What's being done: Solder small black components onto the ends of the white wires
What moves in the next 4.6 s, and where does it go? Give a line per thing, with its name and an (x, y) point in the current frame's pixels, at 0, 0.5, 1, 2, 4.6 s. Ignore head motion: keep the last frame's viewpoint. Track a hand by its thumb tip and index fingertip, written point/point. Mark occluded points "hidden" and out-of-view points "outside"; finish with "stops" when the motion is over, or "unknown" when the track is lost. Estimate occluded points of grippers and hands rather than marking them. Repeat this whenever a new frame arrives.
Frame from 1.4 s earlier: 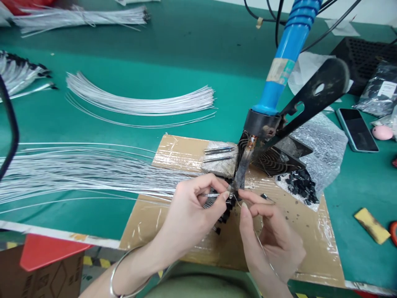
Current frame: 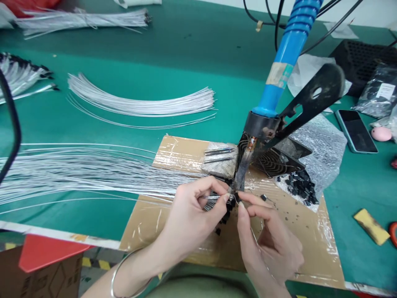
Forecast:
plain white wire strand: (140, 127) (140, 127) (140, 127) (140, 127) (121, 118)
left hand: (227, 195)/(228, 203) (227, 197)/(228, 205) (228, 194)/(226, 200) (228, 191)/(225, 197) (162, 119)/(157, 126)

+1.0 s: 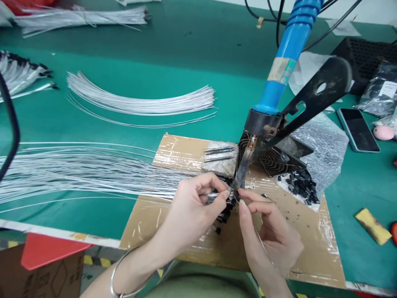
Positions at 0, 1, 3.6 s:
plain white wire strand: (140, 126) (140, 126) (119, 116)
left hand: (228, 194)/(226, 200) (228, 191)/(225, 197) (161, 117)/(157, 125)

